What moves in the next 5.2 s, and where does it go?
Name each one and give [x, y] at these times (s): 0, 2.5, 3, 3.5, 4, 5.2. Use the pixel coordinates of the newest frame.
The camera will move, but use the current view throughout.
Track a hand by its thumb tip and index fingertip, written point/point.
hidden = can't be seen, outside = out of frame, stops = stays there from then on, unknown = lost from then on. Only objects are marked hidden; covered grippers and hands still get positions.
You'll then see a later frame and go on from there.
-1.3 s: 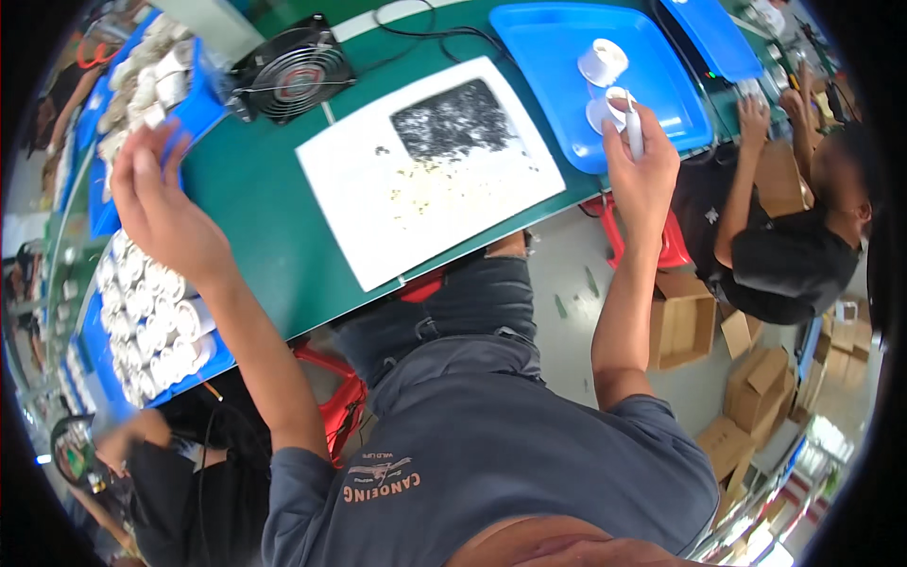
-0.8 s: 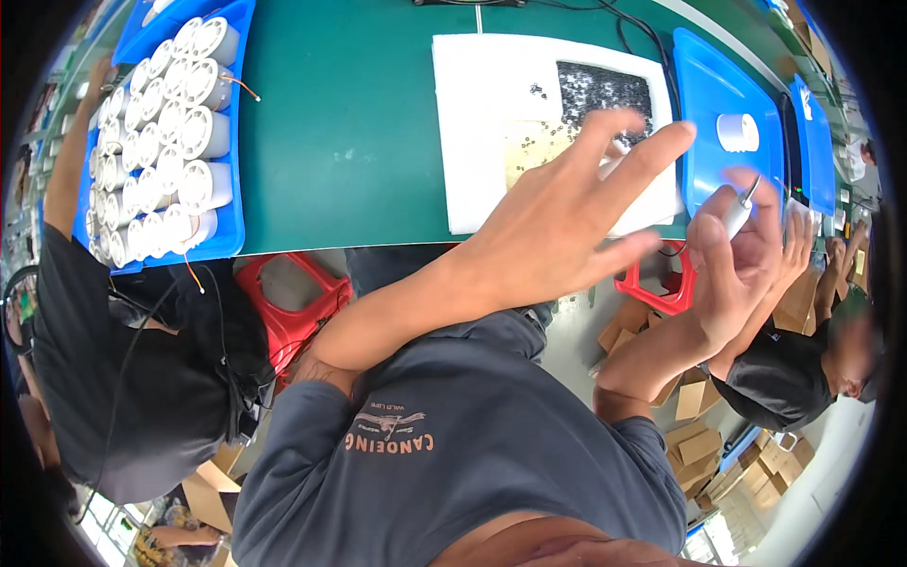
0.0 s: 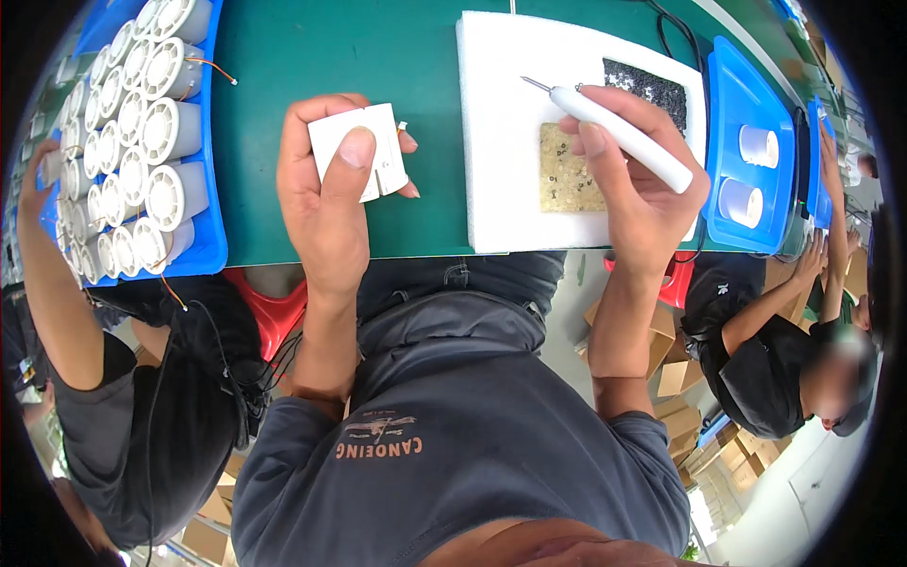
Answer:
white pen-shaped tool with metal tip: [618, 135] [604, 136] [605, 138] [603, 138] [666, 161] [657, 162]
right hand: [589, 128]/[592, 92] [579, 131]/[582, 95] [577, 134]/[580, 99] [576, 134]/[577, 97] [637, 147]/[650, 118] [634, 148]/[644, 126]

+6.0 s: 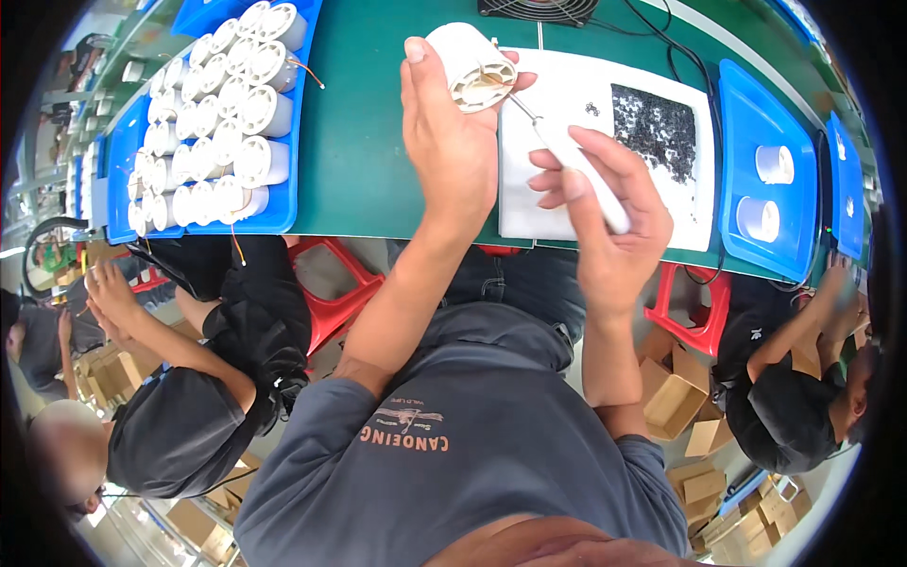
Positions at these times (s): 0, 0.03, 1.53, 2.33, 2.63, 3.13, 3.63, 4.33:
white pen-shaped tool with metal tip: [580, 173] [574, 171] [662, 141] [716, 188] [698, 149] [675, 145] [668, 147] [663, 144]
white cylindrical fan housing: [758, 218] [758, 218] [758, 218] [602, 220] [431, 162] [422, 160] stops
left hand: [400, 50]/[461, 44] [403, 49]/[467, 40] outside [625, 237]/[633, 166] [441, 141]/[446, 119] [418, 134]/[430, 114] stops
right hand: [574, 175]/[577, 133] [566, 174]/[568, 132] [662, 168]/[671, 125] [711, 199]/[734, 153] [675, 138]/[674, 104] [654, 133]/[654, 115] [646, 138]/[646, 117] [646, 139]/[646, 117]

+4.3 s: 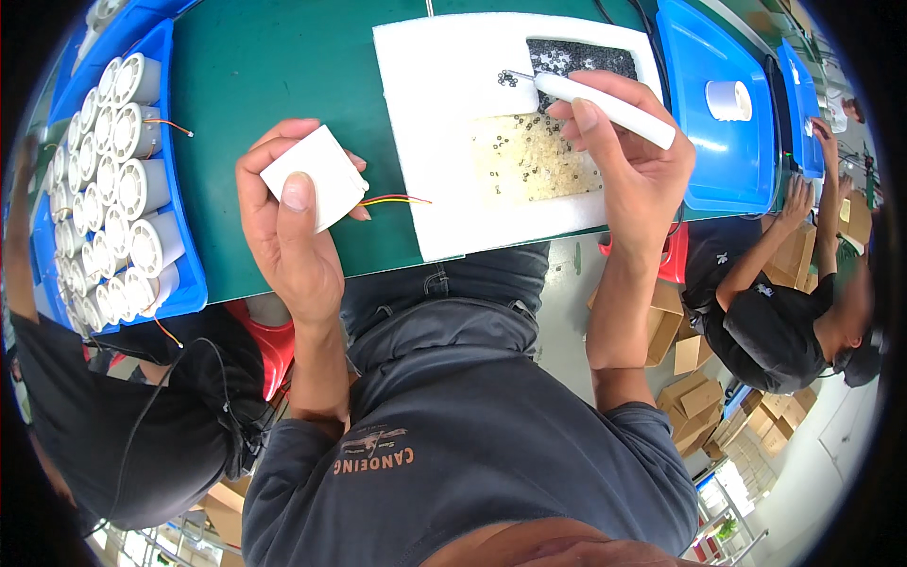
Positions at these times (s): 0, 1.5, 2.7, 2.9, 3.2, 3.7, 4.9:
white pen-shaped tool with metal tip: [604, 106] [606, 126] [553, 197] [554, 197] [558, 197] [552, 187] [690, 263]
white cylindrical fan housing: [316, 179] [359, 169] [493, 76] [499, 79] [504, 75] [517, 85] [519, 140]
left hand: [287, 174]/[301, 134] [353, 133]/[370, 91] [470, 24]/[488, 16] [486, 27]/[463, 4] [497, 38]/outside [509, 52]/[478, 15] [559, 178]/[579, 7]
right hand: [581, 104]/[577, 75] [587, 138]/[594, 89] [536, 206]/[546, 158] [537, 203]/[548, 156] [543, 200]/[552, 154] [538, 194]/[550, 152] [629, 223]/[673, 182]

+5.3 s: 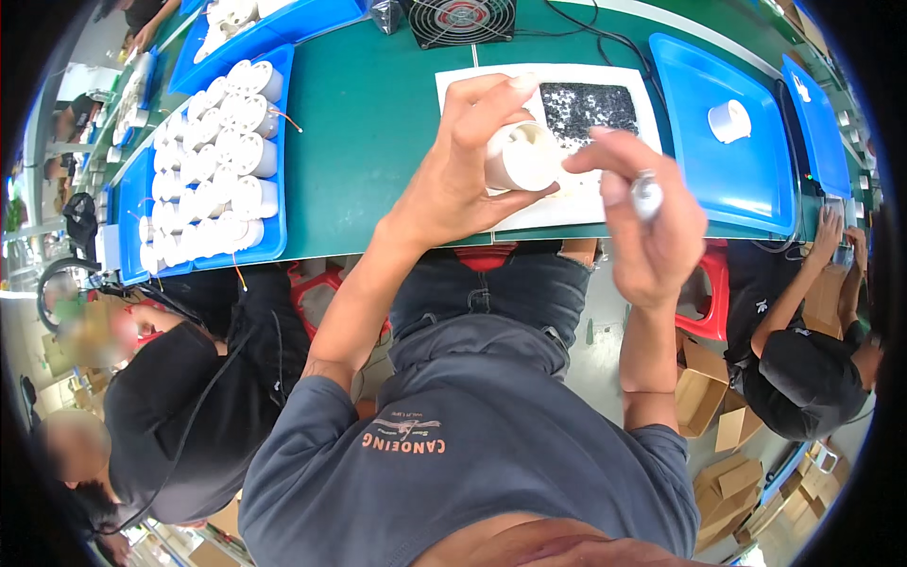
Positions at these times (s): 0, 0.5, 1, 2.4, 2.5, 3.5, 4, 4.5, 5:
white pen-shaped tool with metal tip: [646, 196] [676, 180] [632, 163] [614, 123] [595, 120] [541, 133] [575, 120] [597, 121] [598, 115]
white cylindrical fan housing: [522, 157] [396, 49] [344, 16] hidden hidden hidden hidden hidden hidden
white cylindrical fan housing: [728, 120] [728, 120] [728, 120] [431, 160] [398, 174] [402, 183] [398, 181] [390, 181] [382, 159]
left hand: [549, 183]/[520, 78] [371, 13]/[388, 8] outside [444, 149]/[428, 117] [403, 154]/[394, 131] [392, 157]/[390, 136] [391, 157]/[389, 137] [387, 154]/[383, 135] [350, 144]/[370, 125]
right hand: [607, 183]/[603, 135] [641, 162]/[637, 132] [634, 177]/[637, 143] [609, 148]/[614, 81] [579, 151]/[580, 75] [518, 138]/[517, 116] [554, 120]/[553, 101] [579, 118]/[580, 102] [584, 114]/[580, 101]

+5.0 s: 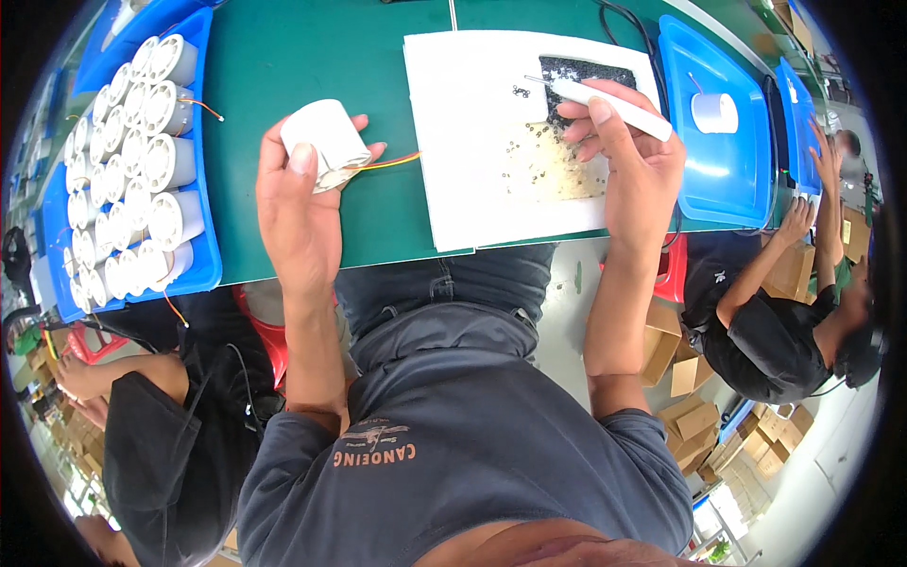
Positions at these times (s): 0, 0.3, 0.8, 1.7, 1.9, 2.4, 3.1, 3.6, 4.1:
white pen-shaped tool with metal tip: [609, 106] [609, 133] [509, 204] [545, 335] [561, 402] [556, 152] [605, 204] [632, 235] [624, 134]
white cylindrical fan housing: [326, 143] [343, 124] [376, 124] [455, 264] [484, 331] hidden hidden hidden hidden
white cylindrical fan housing: [714, 113] [714, 113] [714, 113] [714, 113] [714, 113] [714, 113] [726, 117] [542, 272] [359, 169]
left hand: [289, 141]/[312, 106] [336, 140]/[334, 93] [381, 154]/[362, 99] [468, 317]/[405, 212] [478, 370]/[458, 299] unknown
right hand: [595, 103]/[588, 85] [611, 139]/[600, 98] [498, 209]/[496, 168] [519, 318]/[531, 289] [521, 367]/[545, 361] [568, 175]/[560, 132] [734, 144]/[735, 133] [603, 300]/[606, 177] [599, 120]/[550, 75]

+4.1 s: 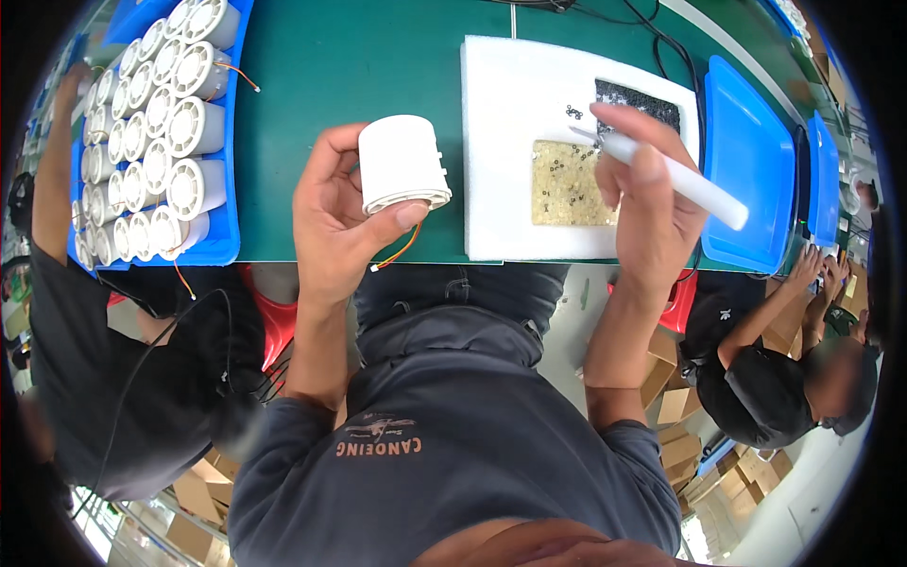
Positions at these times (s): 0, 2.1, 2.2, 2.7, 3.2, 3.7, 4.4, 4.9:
white pen-shaped tool with metal tip: [672, 176] [657, 158] [655, 158] [666, 168] [578, 195] [572, 222] [585, 266] [558, 193]
white cylindrical fan housing: [402, 164] [390, 152] [383, 149] [415, 110] [456, 89] [486, 120] [548, 168] [511, 66]
left hand: [423, 208]/[387, 133] [400, 203]/[369, 126] [395, 197]/[363, 122] [431, 158]/[395, 90] [479, 137]/[435, 71] [501, 179]/[458, 106] [543, 236]/[521, 150] [554, 107]/[487, 19]
right hand: [652, 160]/[608, 103] [642, 151]/[642, 133] [639, 152]/[639, 134] [652, 166]/[656, 131] [560, 199]/[569, 153] [557, 222]/[566, 185] [570, 250]/[586, 224] [556, 202]/[574, 157]

